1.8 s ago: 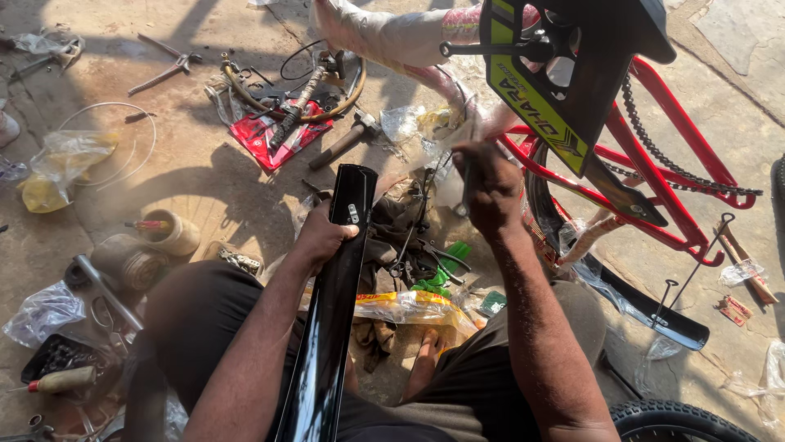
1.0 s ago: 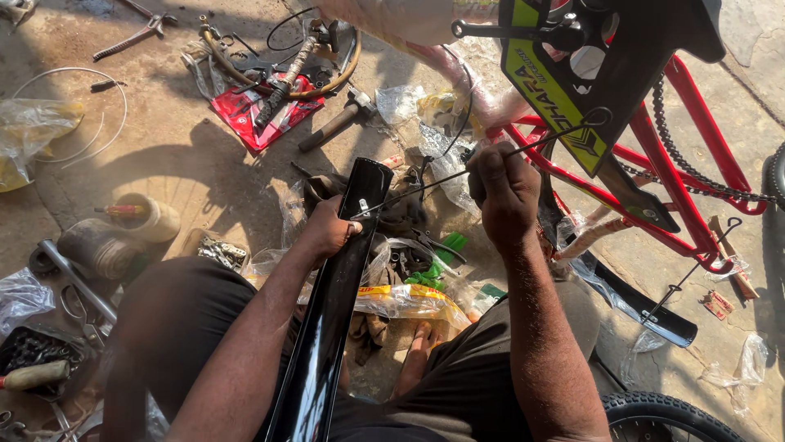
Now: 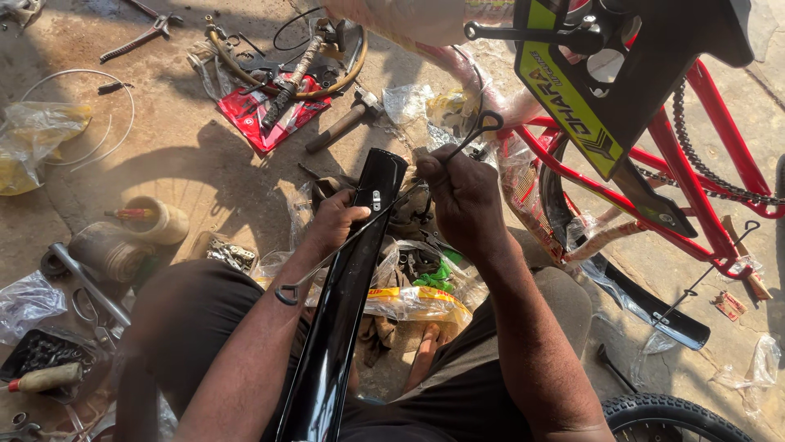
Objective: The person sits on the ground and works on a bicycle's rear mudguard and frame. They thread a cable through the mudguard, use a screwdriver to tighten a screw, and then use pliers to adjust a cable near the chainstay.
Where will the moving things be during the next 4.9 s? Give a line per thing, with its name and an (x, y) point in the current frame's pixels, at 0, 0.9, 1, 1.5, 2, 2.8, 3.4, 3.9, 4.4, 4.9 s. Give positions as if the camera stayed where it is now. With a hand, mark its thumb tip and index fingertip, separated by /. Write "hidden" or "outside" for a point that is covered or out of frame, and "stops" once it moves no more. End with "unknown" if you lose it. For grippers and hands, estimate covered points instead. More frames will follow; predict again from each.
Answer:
glossy black mudguard: (342, 301) (343, 296) (343, 297) (341, 299) (343, 304) (345, 300) (346, 298) (344, 306) (320, 337) (342, 354)
wire mudguard stay with looped ends: (392, 204) (381, 204) (379, 204) (375, 203) (376, 208) (372, 195) (378, 188) (368, 191) (349, 253) (382, 277)
left hand: (366, 212)/(369, 204) (362, 196)/(371, 194) (361, 187)/(371, 195) (363, 184)/(369, 192) (365, 192)/(368, 189) (345, 214)/(358, 194) (370, 196)/(371, 197) (363, 197)/(368, 200) (345, 259)/(349, 257) (377, 287)/(371, 289)
right hand: (421, 162)/(425, 170) (410, 175)/(416, 174) (411, 176)/(416, 175) (413, 174)/(418, 174) (399, 183)/(407, 185) (425, 170)/(430, 175) (433, 165)/(436, 170) (376, 243)/(386, 242) (389, 434)/(379, 400) (404, 315)/(404, 288)

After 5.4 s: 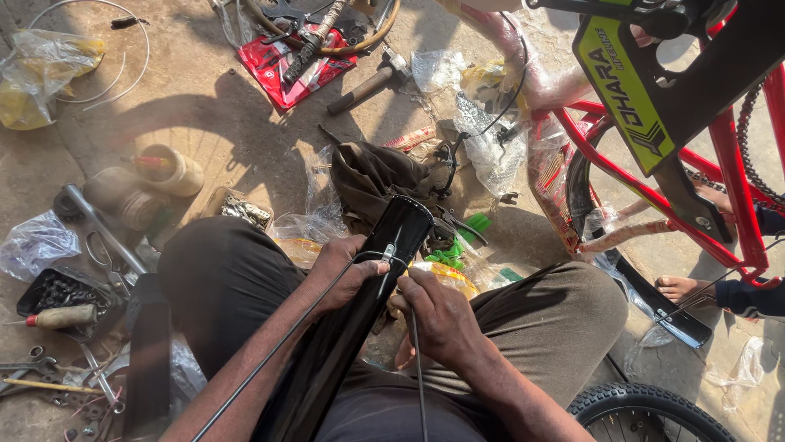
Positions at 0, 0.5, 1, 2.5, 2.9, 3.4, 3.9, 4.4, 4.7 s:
wire mudguard stay with looped ends: (388, 254) (380, 251) (381, 250) (383, 240) (394, 241) (392, 239) (395, 234) stops
left hand: (385, 266)/(377, 264) (377, 253)/(367, 258) (373, 257)/(372, 254) (382, 254)/(374, 258) (391, 257)/(383, 255) (389, 255)/(383, 249) (386, 245)/(383, 247) (389, 248)/(380, 257) (390, 250)/(381, 256)
right hand: (395, 300)/(400, 278) (385, 303)/(388, 285) (392, 288)/(396, 275) (427, 293)/(413, 279) (429, 234)/(414, 231) (402, 237)/(405, 243) (410, 233)/(405, 236) (416, 240)/(415, 237) (409, 241)/(407, 235)

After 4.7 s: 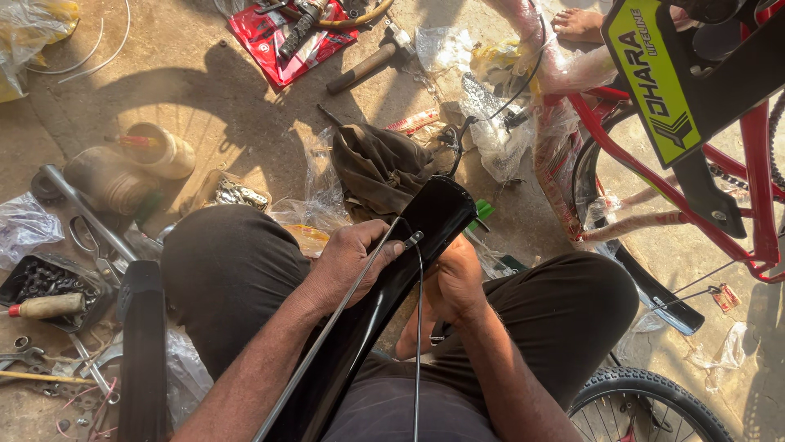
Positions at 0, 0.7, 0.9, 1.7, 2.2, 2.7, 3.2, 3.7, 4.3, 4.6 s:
right hand: (424, 240)/(421, 234) (415, 241)/(409, 240) (413, 240)/(406, 241) (415, 241)/(406, 237) (411, 238)/(403, 240) (409, 241)/(407, 240) stops

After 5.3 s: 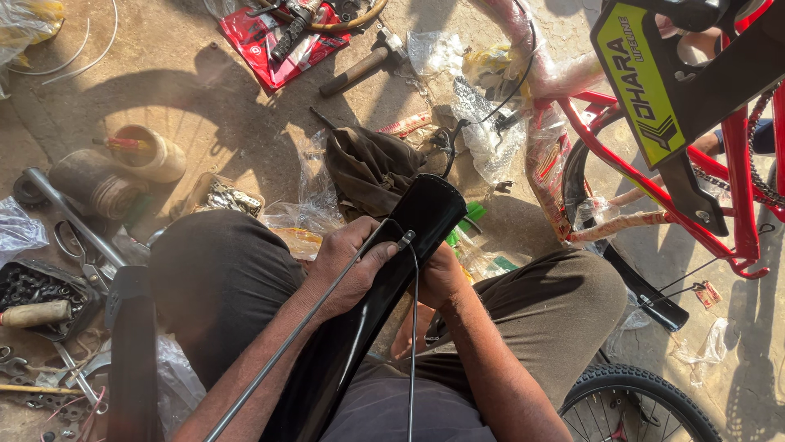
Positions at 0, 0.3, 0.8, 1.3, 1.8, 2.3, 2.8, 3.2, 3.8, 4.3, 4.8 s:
left hand: (395, 245)/(386, 244) (398, 248)/(391, 246) (399, 248)/(390, 247) (398, 251)/(391, 245) (398, 255)/(389, 244) (395, 256)/(387, 245) (395, 253)/(386, 244) (394, 252)/(383, 242) (393, 253)/(383, 245) (392, 253)/(381, 246) (390, 254)/(387, 226)
right hand: (412, 240)/(402, 247) (412, 242)/(399, 247) (417, 237)/(406, 242) (412, 242)/(398, 248) (411, 243)/(397, 249) (410, 240)/(391, 252) (406, 243)/(389, 250) (403, 243)/(388, 249) (403, 245)/(387, 251) (400, 245)/(385, 254) (405, 239)/(396, 240)

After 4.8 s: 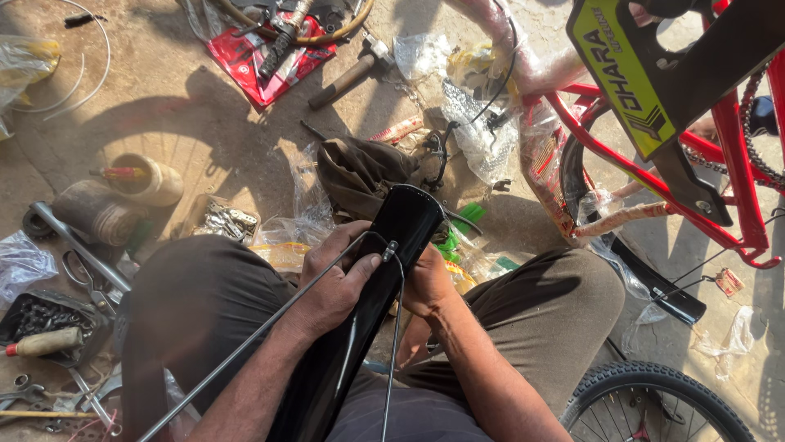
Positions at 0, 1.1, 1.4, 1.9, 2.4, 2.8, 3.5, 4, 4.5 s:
glossy black mudguard: (350, 319) (348, 324) (346, 327) (355, 335) (359, 335) (357, 337) (348, 339) stops
wire mudguard stay with looped ends: (389, 248) (383, 250) (379, 251) (387, 256) (392, 258) (389, 259) (376, 259) (383, 254) (387, 257)
left hand: (378, 257)/(373, 230) (366, 254)/(360, 233) (361, 247)/(354, 242) (368, 259)/(363, 256) (374, 256)/(363, 254) (374, 252)/(359, 249) (357, 249)/(345, 253) (372, 270)/(369, 258) (370, 268)/(362, 231)
right hand: (395, 241)/(386, 243) (377, 317)/(381, 298) (378, 311)/(381, 294) (404, 286)/(407, 273) (403, 294)/(405, 283) (394, 302)/(397, 289) (377, 307)/(385, 292) (420, 295)/(421, 268) (380, 293)/(404, 250)

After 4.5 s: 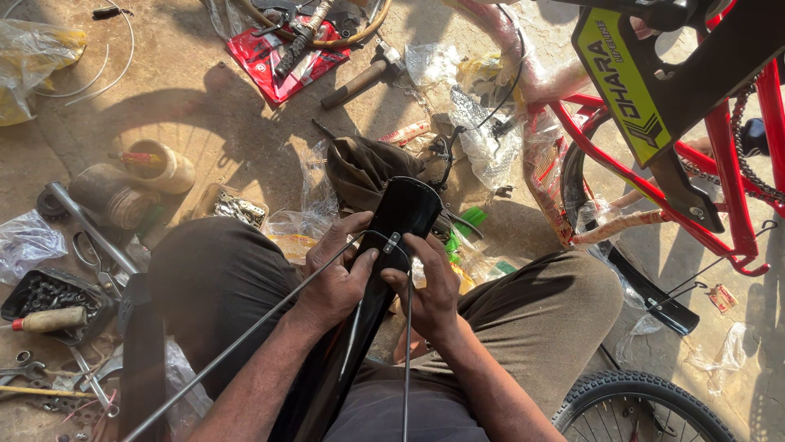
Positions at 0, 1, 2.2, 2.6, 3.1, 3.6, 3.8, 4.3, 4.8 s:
glossy black mudguard: (352, 314) (352, 317) (349, 314) (363, 281) (700, 86) (389, 103) (390, 101) (474, 126) (461, 112)
wire mudguard stay with looped ends: (391, 242) (389, 242) (387, 240) (405, 165) hidden hidden hidden (408, 108) hidden
left hand: (374, 254)/(368, 217) (373, 241)/(370, 229) (374, 249)/(373, 225) (392, 175)/(397, 184) (584, 78)/(609, 8) (424, 162)/(388, 152) (418, 151)/(375, 142) (482, 163)/(472, 143) (472, 157)/(475, 110)
right hand: (383, 275)/(407, 235) (396, 268)/(403, 239) (409, 274)/(421, 242) (367, 292)/(343, 282) (545, 85)/(625, 51) (408, 177)/(449, 155) (397, 180)/(445, 156) (482, 218)/(504, 175) (515, 256)/(518, 249)

